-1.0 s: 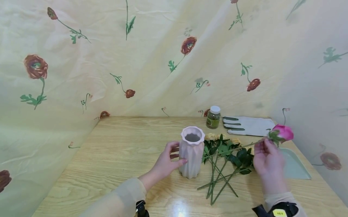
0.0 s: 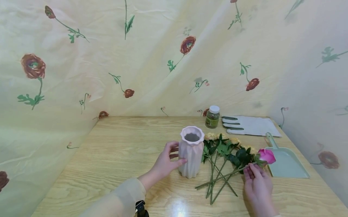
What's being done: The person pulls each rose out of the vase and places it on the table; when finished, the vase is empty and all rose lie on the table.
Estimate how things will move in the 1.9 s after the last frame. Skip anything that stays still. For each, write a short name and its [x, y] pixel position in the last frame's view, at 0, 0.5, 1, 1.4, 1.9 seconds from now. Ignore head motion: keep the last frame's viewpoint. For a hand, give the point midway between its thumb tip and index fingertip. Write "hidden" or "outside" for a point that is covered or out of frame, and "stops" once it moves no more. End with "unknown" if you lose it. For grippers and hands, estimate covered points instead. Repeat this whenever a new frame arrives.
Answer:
pink rose: [259, 161] [260, 169] [259, 175] [257, 177] [255, 178]
right hand: [260, 164] [260, 171] [257, 173] [258, 179] unknown

